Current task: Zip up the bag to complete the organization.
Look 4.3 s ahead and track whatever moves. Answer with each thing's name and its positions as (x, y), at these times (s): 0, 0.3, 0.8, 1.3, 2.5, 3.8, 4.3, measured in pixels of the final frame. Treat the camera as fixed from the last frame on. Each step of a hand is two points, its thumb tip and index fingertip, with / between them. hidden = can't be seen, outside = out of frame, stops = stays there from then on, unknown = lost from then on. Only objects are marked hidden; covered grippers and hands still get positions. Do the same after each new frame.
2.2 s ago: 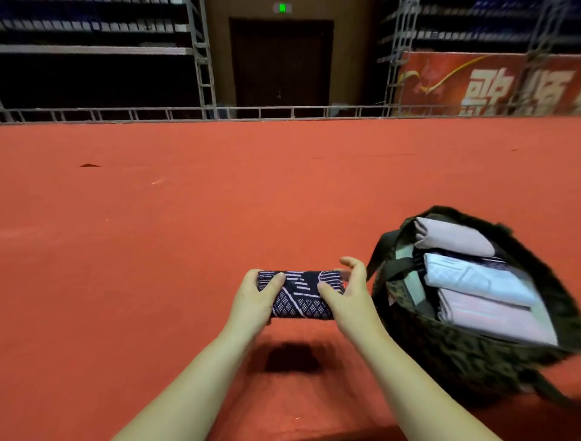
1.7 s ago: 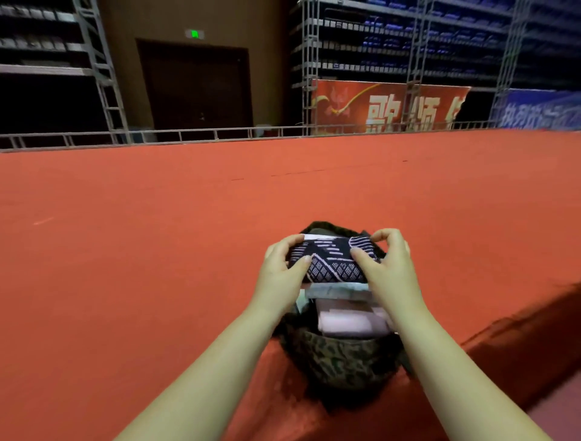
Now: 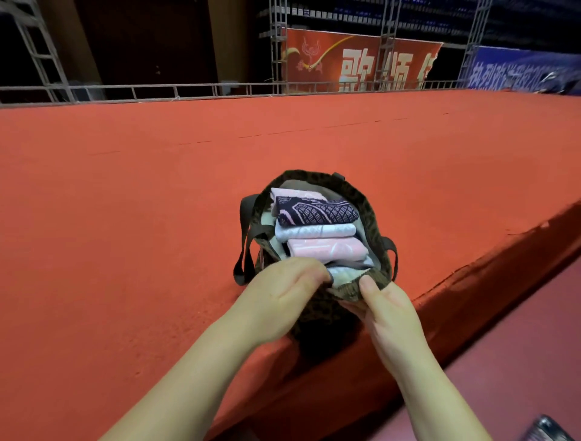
left hand: (322, 265)/(330, 283) (328, 248)/(336, 273) (343, 288)/(318, 301) (330, 288)/(325, 280) (363, 246)/(357, 257) (337, 240)/(328, 253) (347, 257)/(333, 266)
right hand: (355, 273)/(333, 266) (347, 297)/(326, 297) (355, 300)/(350, 341) (357, 296)/(337, 345) (353, 269)/(341, 295) (361, 234)/(363, 306) (325, 275)/(336, 297)

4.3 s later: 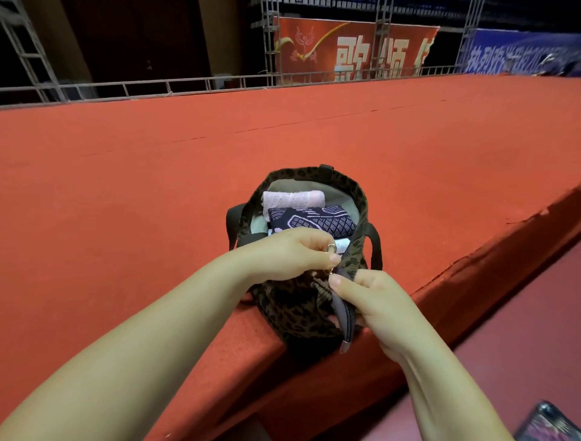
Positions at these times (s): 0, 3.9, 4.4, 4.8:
green leopard-print zip bag: (309, 259) (284, 259) (290, 261) (290, 254)
left hand: (341, 258)/(327, 267) (280, 241)/(271, 252) (297, 230)/(290, 240) (297, 199)/(292, 208)
right hand: (319, 277)/(331, 299) (238, 177)/(248, 197) (292, 265)/(326, 275) (308, 273)/(308, 289)

